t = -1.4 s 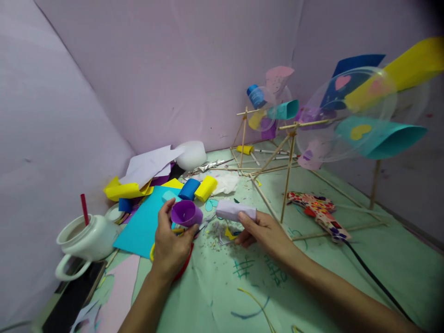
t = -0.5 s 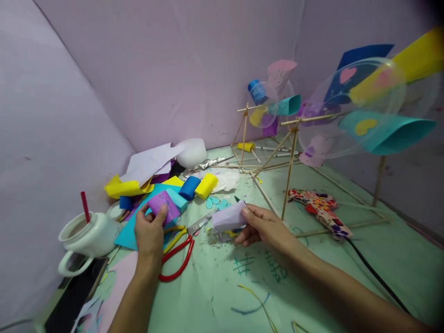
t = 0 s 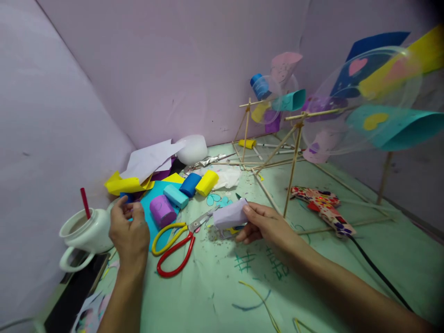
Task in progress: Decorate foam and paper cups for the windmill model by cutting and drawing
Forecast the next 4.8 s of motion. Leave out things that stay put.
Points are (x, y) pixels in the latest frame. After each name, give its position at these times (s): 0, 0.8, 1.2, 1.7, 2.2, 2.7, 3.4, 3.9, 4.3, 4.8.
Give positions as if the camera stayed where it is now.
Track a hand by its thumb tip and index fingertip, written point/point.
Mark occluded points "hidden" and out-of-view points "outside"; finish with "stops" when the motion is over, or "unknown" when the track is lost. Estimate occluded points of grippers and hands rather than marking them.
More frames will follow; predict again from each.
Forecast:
white paper cup: (230, 216) (232, 222) (223, 224) (226, 222) (225, 224) (244, 249) (252, 232) stops
red and yellow scissors: (187, 231) (187, 231) (187, 231) (187, 231) (187, 231) (187, 231) (192, 233) (193, 237) (195, 243) (194, 230)
left hand: (142, 204)/(131, 196) (230, 241)/(215, 210) (218, 229)/(211, 211) (217, 226)/(209, 209) (213, 229)/(209, 210) (221, 233)/(222, 213) (182, 246)/(186, 235) unknown
right hand: (237, 206)/(233, 214) (241, 213)/(235, 215) (232, 217)/(230, 223) (228, 225)/(226, 231) (239, 205)/(244, 217) (230, 230)/(220, 225) (239, 208)/(229, 217) stops

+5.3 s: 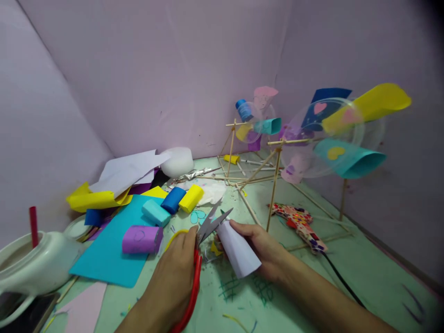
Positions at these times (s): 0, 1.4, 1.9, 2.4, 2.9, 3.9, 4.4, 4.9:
white paper cup: (237, 249) (238, 260) (238, 258) (238, 263) (238, 260) (239, 261) (240, 260) (237, 265)
red and yellow scissors: (198, 241) (197, 255) (197, 257) (195, 251) (193, 252) (193, 247) (196, 248) (195, 250)
left hand: (196, 253)/(203, 229) (183, 270)/(199, 244) (186, 269)/(200, 250) (185, 261)/(198, 240) (172, 266)/(189, 242) (190, 257)/(198, 236) (189, 259)/(200, 241) unknown
right hand: (228, 223)/(217, 232) (224, 230)/(218, 240) (224, 231)/(220, 237) (223, 237)/(218, 237) (222, 234)/(220, 239) (226, 236)/(224, 236) (230, 236)/(227, 236) (229, 239)/(223, 239)

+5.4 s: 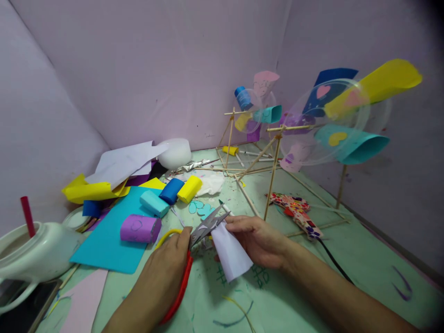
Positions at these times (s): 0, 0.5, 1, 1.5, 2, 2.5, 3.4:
white paper cup: (231, 252) (232, 252) (231, 257) (233, 255) (235, 255) (234, 246) (233, 304)
red and yellow scissors: (192, 240) (193, 243) (193, 241) (193, 242) (193, 245) (180, 234) (178, 240)
left hand: (181, 252)/(194, 231) (182, 256)/(196, 235) (184, 258)/(196, 233) (183, 254)/(195, 233) (183, 257)/(196, 236) (180, 242)/(186, 236) (200, 286)/(230, 261)
right hand: (224, 229)/(217, 225) (225, 229)/(216, 226) (225, 235)/(210, 222) (223, 234)/(217, 229) (223, 231)/(221, 231) (223, 227)/(213, 218) (219, 283)/(201, 236)

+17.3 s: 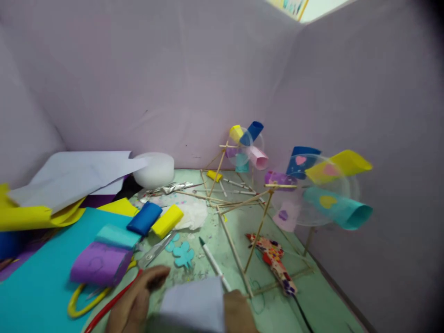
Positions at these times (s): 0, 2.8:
white paper cup: (193, 307) outside
right hand: (206, 314)/(197, 299) (291, 264)/(286, 260)

